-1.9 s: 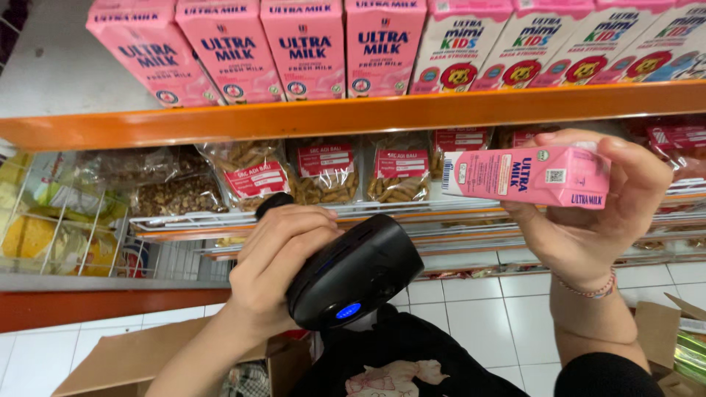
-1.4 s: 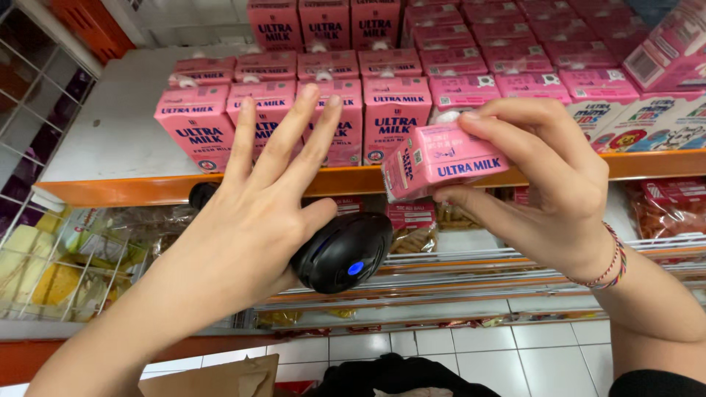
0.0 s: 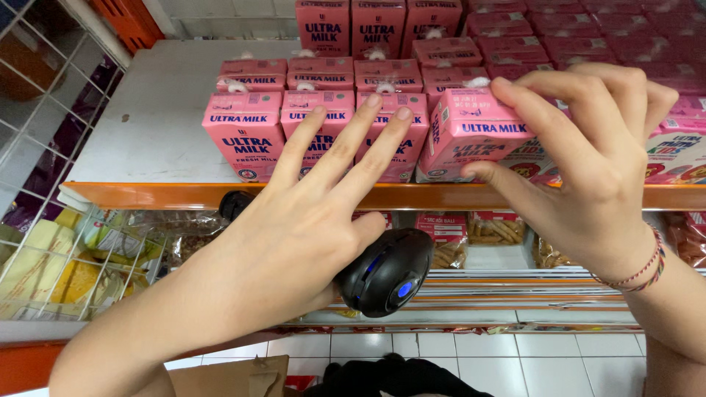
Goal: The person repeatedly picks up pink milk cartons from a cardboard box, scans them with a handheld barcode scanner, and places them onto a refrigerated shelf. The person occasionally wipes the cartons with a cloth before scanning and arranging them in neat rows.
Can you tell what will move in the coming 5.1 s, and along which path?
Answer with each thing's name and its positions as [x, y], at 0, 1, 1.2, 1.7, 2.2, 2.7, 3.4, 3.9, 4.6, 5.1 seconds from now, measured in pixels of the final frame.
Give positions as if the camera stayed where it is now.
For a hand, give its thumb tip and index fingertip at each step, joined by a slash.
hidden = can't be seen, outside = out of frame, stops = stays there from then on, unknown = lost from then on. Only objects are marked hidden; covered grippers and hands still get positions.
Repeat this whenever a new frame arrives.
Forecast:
black barcode scanner: [384, 271] [385, 277] [414, 300] outside outside outside outside outside outside outside
pink Ultra Milk carton: [472, 135] [441, 140] [445, 131] hidden hidden hidden hidden hidden hidden hidden
left hand: [340, 264]/[350, 233] [344, 274]/[357, 240] [386, 308]/[387, 263] outside outside outside outside outside outside outside
right hand: [475, 167]/[504, 89] [456, 179]/[477, 117] [468, 185]/[501, 122] [411, 369]/[415, 335] outside outside outside outside outside outside

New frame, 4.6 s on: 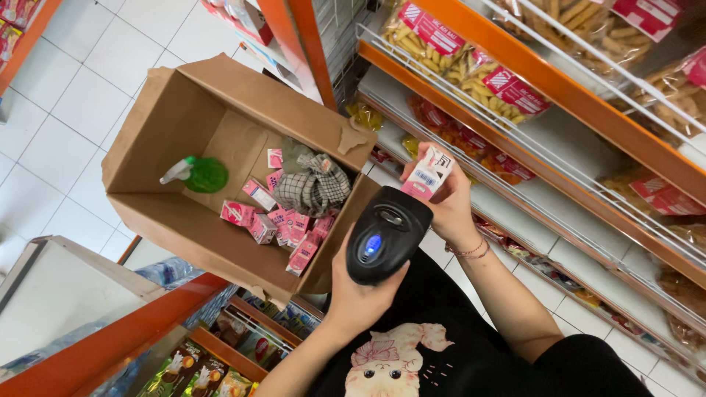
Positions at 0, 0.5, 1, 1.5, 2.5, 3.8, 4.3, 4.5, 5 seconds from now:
black barcode scanner: [386, 235] [475, 207] [655, 211] outside outside outside outside outside outside
pink Ultra Milk carton: [427, 174] [534, 204] [704, 150] outside hidden hidden hidden hidden hidden
left hand: [403, 264]/[391, 234] [477, 259]/[496, 206] [668, 253]/outside outside outside outside outside outside outside
right hand: [405, 195]/[419, 146] [520, 234]/[553, 252] [685, 200]/outside outside unknown

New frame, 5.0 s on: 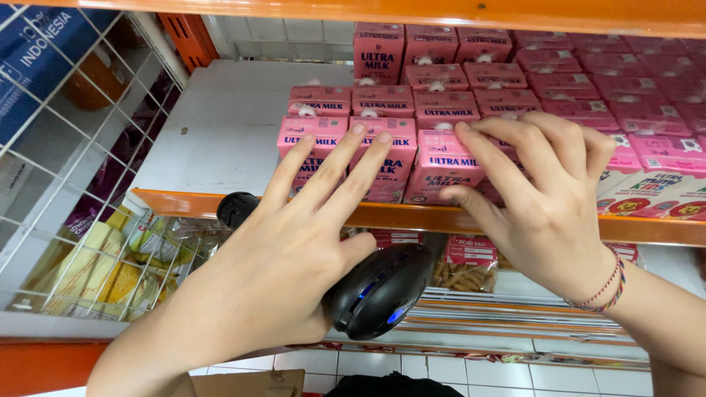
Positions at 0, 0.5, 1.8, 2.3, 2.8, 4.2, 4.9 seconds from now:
black barcode scanner: [378, 290] [397, 332] outside outside outside stops
left hand: [335, 297]/[359, 250] [349, 326]/[355, 279] outside outside outside outside outside
right hand: [452, 194]/[464, 133] [447, 211]/[482, 161] outside outside outside outside outside

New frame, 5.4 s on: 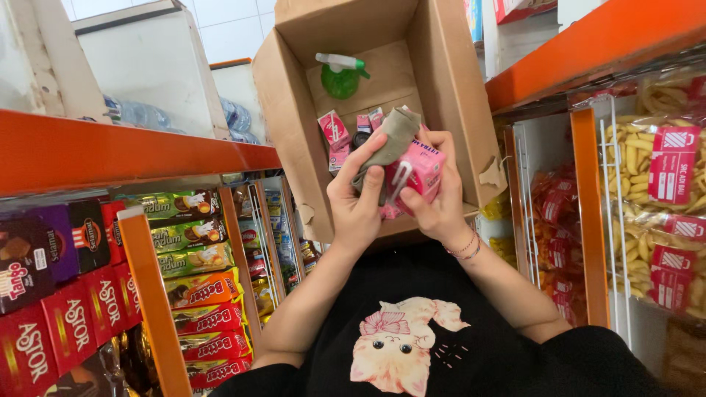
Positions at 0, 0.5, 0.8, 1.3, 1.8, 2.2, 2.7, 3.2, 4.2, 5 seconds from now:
pink Ultra Milk carton: [415, 176] [446, 184] [499, 155] [508, 153] [479, 160] [474, 146] [467, 125] [469, 136] [452, 155] [480, 117]
olive green cloth: [388, 149] [413, 167] [443, 205] [369, 147] [407, 91] stops
checkered cloth: [397, 162] [397, 162] [397, 162] [397, 162] [422, 160] [458, 149] [440, 159] [432, 122] [420, 129] [420, 167]
left hand: [380, 166]/[380, 138] [408, 191]/[406, 162] [410, 220]/[431, 208] [401, 167]/[422, 147] [400, 163]/[406, 154] [475, 185]/[488, 153] [449, 194]/[468, 167] [430, 168]/[450, 137] [417, 153]/[420, 114] [397, 160]/[392, 138]
right hand: [400, 189]/[412, 134] [467, 186]/[431, 130] [533, 157]/[505, 107] [523, 159]/[513, 130] [499, 156]/[497, 128] [470, 170]/[458, 128] [508, 123]/[492, 82] [475, 130]/[451, 102] [422, 175]/[430, 117] [486, 116]/[470, 99]

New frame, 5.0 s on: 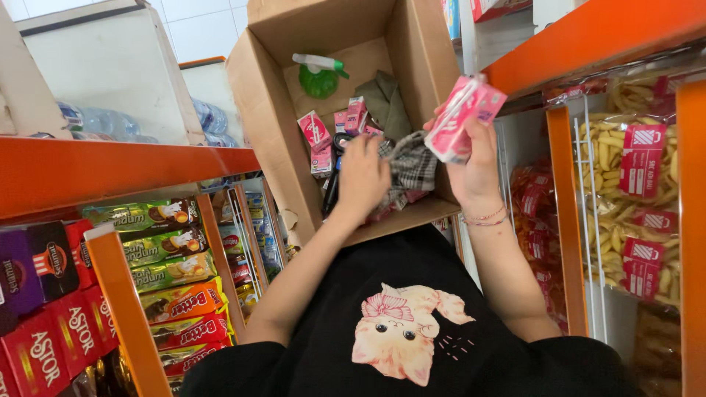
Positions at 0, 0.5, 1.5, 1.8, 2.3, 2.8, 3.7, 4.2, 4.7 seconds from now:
black barcode scanner: [335, 165] [346, 165] [345, 133] [344, 146] [368, 130] [442, 228] [645, 382] hidden hidden
pink Ultra Milk carton: [464, 118] [437, 144] [449, 145] [445, 152] [450, 162] [528, 189] outside outside hidden
checkered cloth: [406, 168] [380, 170] [380, 170] [380, 170] [380, 170] [380, 170] [380, 170] hidden hidden
left hand: [383, 161]/[377, 140] [342, 182]/[328, 152] [344, 157]/[352, 144] [337, 137]/[340, 127] [355, 146]/[354, 128] [393, 277]/[416, 248] [504, 346]/[546, 294] outside unknown
right hand: [471, 117]/[455, 100] [440, 142]/[438, 122] [451, 143]/[451, 128] [447, 150]/[450, 135] [452, 158]/[456, 142] [534, 189]/[551, 171] outside outside unknown

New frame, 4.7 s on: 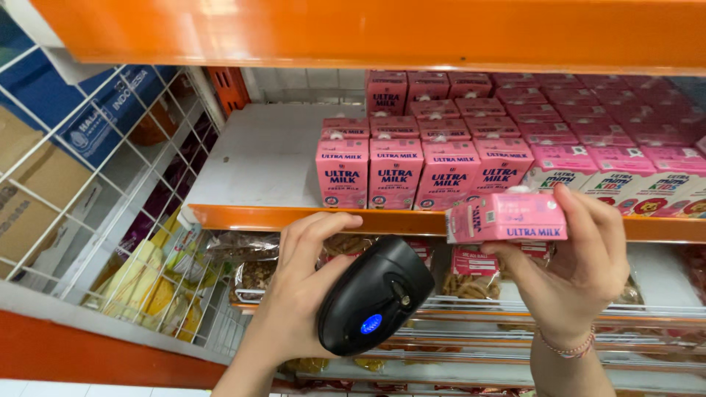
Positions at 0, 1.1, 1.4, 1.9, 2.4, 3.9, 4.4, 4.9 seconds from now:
black barcode scanner: [375, 296] [367, 233] [354, 239] [357, 240] [357, 241] [366, 257] outside outside
pink Ultra Milk carton: [507, 217] [491, 175] [435, 166] [416, 154] [417, 149] [409, 143] hidden hidden
left hand: [372, 319]/[363, 260] [355, 266]/[349, 222] [337, 275]/[345, 227] [339, 271]/[346, 228] [340, 272]/[346, 227] [358, 286]/[352, 231] outside outside
right hand: [486, 241]/[558, 193] [477, 203]/[536, 131] [432, 194]/[469, 126] [415, 183]/[449, 118] [412, 177]/[446, 108] [396, 204]/[437, 162] [294, 365]/[296, 341] outside

